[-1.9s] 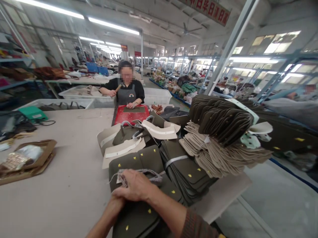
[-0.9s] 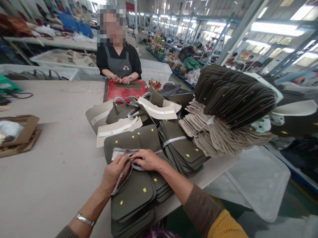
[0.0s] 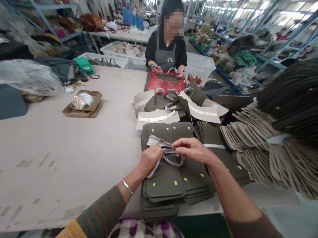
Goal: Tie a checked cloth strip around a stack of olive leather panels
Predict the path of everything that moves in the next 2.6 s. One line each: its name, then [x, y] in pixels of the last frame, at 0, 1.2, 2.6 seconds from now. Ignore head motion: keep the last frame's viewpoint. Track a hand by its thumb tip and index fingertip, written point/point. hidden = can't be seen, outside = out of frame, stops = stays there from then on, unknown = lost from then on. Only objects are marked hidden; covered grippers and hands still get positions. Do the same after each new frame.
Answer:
left hand: [162, 151]/[160, 155] [163, 151]/[160, 154] [146, 158]/[145, 155]
right hand: [176, 149]/[171, 147] [168, 150]/[163, 149] [192, 155]/[196, 145]

